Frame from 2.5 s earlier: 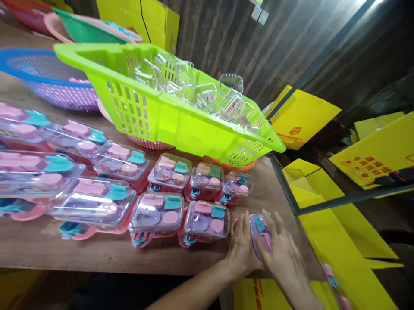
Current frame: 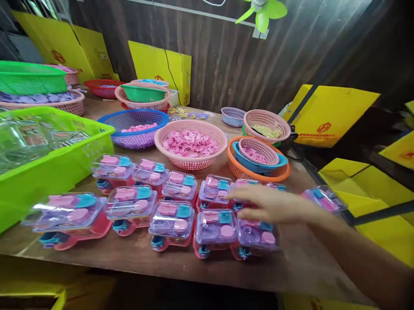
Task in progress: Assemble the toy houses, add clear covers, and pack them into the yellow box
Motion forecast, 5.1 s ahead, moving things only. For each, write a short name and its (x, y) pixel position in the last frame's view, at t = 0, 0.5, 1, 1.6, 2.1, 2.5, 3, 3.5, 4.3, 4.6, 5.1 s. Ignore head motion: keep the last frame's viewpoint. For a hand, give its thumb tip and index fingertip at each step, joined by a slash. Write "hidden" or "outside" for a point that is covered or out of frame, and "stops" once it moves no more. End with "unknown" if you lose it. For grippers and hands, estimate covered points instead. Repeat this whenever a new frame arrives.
pink toy house with clear cover: (325, 201) (325, 201) (330, 200) (341, 200) stops
pink toy house with clear cover: (256, 236) (272, 241) (286, 236) (300, 242) (302, 243) (303, 242) (300, 236) (296, 236) (314, 196) stops
pink toy house with clear cover: (276, 188) (276, 188) (276, 188) (276, 188) (276, 188) (276, 188) (276, 188) (276, 188) (277, 218) (298, 236) (285, 242)
right hand: (240, 217)/(223, 202) (299, 245)/(282, 227) (336, 198)/(348, 185) (302, 237)/(299, 214) (295, 235)/(290, 217) (294, 237)/(289, 218) (288, 238)/(281, 219) (290, 234)/(284, 216) (316, 205)/(315, 192) (307, 222)/(296, 208) (284, 237)/(280, 215)

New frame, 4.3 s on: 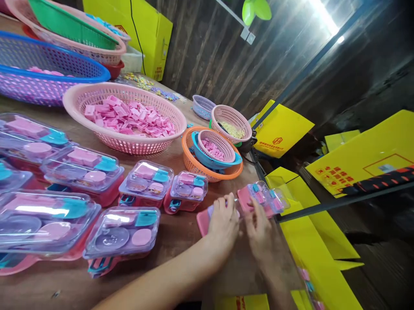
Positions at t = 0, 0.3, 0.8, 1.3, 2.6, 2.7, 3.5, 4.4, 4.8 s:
pink toy house with clear cover: (213, 220) (228, 241) (214, 249) (211, 251) (205, 245) (208, 250) (272, 236) (282, 230) (282, 230)
pink toy house with clear cover: (123, 237) (123, 237) (123, 237) (123, 237) (123, 237) (123, 237) (151, 229) (211, 245) (207, 247)
left hand: (235, 231)/(237, 201) (227, 279)/(221, 213) (227, 294)/(200, 223) (225, 288)/(201, 222) (219, 276)/(205, 224) (220, 283)/(203, 223) (137, 245)/(154, 210) (224, 282)/(195, 222) (223, 279)/(197, 222)
right hand: (250, 209)/(253, 195) (239, 226)/(232, 211) (212, 244)/(215, 218) (210, 245)/(212, 224) (206, 244)/(206, 223) (208, 243)/(207, 222) (280, 225)/(291, 216) (210, 237)/(214, 214) (203, 237)/(204, 220)

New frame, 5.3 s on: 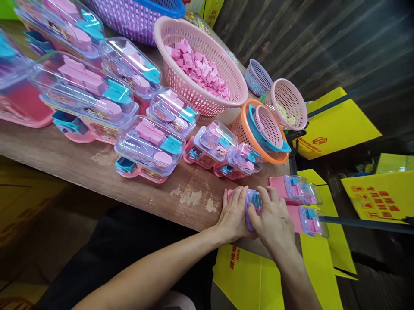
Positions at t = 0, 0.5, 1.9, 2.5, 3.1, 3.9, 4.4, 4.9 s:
pink toy house with clear cover: (251, 208) (250, 206) (290, 216) (296, 216) stops
pink toy house with clear cover: (241, 161) (241, 161) (240, 165) (252, 209) (252, 210) (248, 208) (248, 201) (250, 208)
left hand: (260, 235)/(248, 187) (256, 227)/(248, 187) (261, 171)/(259, 156) (251, 239)/(247, 187) (256, 234)/(244, 187) (252, 230)/(245, 187) (251, 219)/(247, 189) (251, 230)/(244, 187)
right hand: (254, 203)/(256, 189) (253, 202)/(254, 189) (296, 209)/(302, 197) (267, 207)/(267, 190) (252, 202)/(255, 189) (250, 204)/(252, 187) (248, 203)/(247, 191) (249, 202)/(254, 184)

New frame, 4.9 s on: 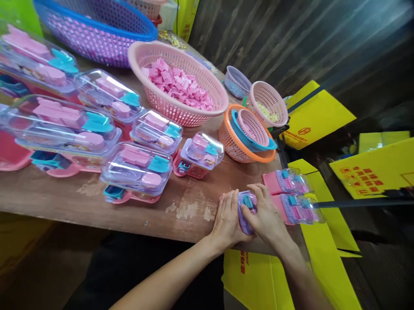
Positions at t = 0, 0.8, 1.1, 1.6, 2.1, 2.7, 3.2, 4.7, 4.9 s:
pink toy house with clear cover: (246, 211) (275, 211) stops
pink toy house with clear cover: (200, 156) (228, 204) (226, 203) (230, 209) (229, 208) (226, 199) (227, 201) (251, 189) (251, 189)
pink toy house with clear cover: (136, 173) (136, 173) (136, 173) (136, 173) (136, 173) (136, 173) (136, 173) (217, 203) (218, 203)
left hand: (251, 233)/(237, 192) (233, 232)/(234, 179) (223, 230)/(217, 184) (243, 236)/(217, 188) (242, 228)/(220, 186) (233, 213)/(223, 186) (238, 225)/(224, 188) (228, 232)/(195, 184) (228, 229)/(197, 183)
right hand: (243, 206)/(246, 188) (239, 202)/(236, 184) (244, 194)/(238, 178) (230, 201)/(231, 183) (230, 203)/(230, 187) (227, 205)/(224, 188) (228, 203)/(226, 189) (216, 197)/(216, 176) (218, 195)/(219, 177)

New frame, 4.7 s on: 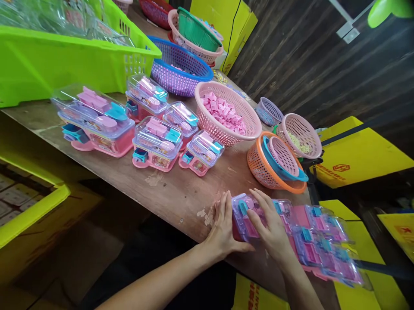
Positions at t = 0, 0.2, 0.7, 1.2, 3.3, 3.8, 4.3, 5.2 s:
pink toy house with clear cover: (304, 248) (304, 248) (304, 248) (304, 248) (310, 253) (319, 254) (308, 250) (308, 250)
pink toy house with clear cover: (282, 213) (282, 213) (282, 213) (282, 213) (330, 205) (316, 209) (300, 213) (300, 213)
pink toy house with clear cover: (246, 218) (247, 218) (248, 217) (248, 217) (275, 221) (275, 221) (272, 214) (280, 205)
pink toy house with clear cover: (203, 152) (203, 152) (203, 152) (203, 152) (203, 152) (203, 152) (203, 152) (235, 200)
left hand: (254, 250)/(230, 194) (254, 247)/(232, 194) (255, 245)/(237, 193) (255, 244)/(240, 194) (349, 229)/(338, 184) unknown
right hand: (250, 211)/(251, 192) (252, 209)/(253, 193) (246, 209)/(249, 194) (246, 211)/(250, 195) (311, 252)/(325, 238) (312, 247)/(331, 239) (266, 226)/(279, 211) (281, 193)/(294, 183)

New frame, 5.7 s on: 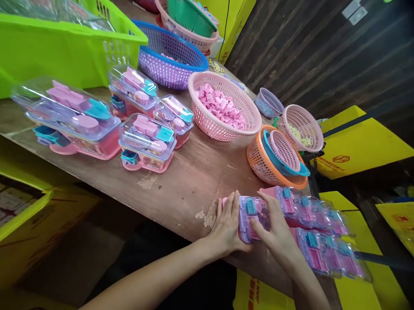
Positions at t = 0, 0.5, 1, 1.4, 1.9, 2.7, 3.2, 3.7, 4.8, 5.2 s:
pink toy house with clear cover: (250, 218) (256, 220) (256, 221) (252, 214) (251, 212) (254, 178) stops
pink toy house with clear cover: (147, 143) (147, 143) (147, 143) (147, 143) (147, 143) (155, 152) (230, 204) (242, 220) (240, 219) (238, 211)
left hand: (255, 251)/(238, 193) (262, 250)/(244, 195) (262, 249)/(247, 196) (255, 233)/(247, 196) (256, 238)/(247, 196) (156, 158)/(159, 128) (231, 232)/(217, 182) (248, 255)/(226, 194) (249, 249)/(232, 195) (244, 234)/(234, 196)
right hand: (255, 216)/(258, 193) (254, 214)/(257, 196) (254, 216)/(255, 198) (250, 216)/(250, 198) (251, 214)/(248, 197) (245, 175)/(249, 160) (246, 206)/(247, 185) (242, 208)/(243, 194) (240, 214)/(241, 198) (237, 213)/(237, 200)

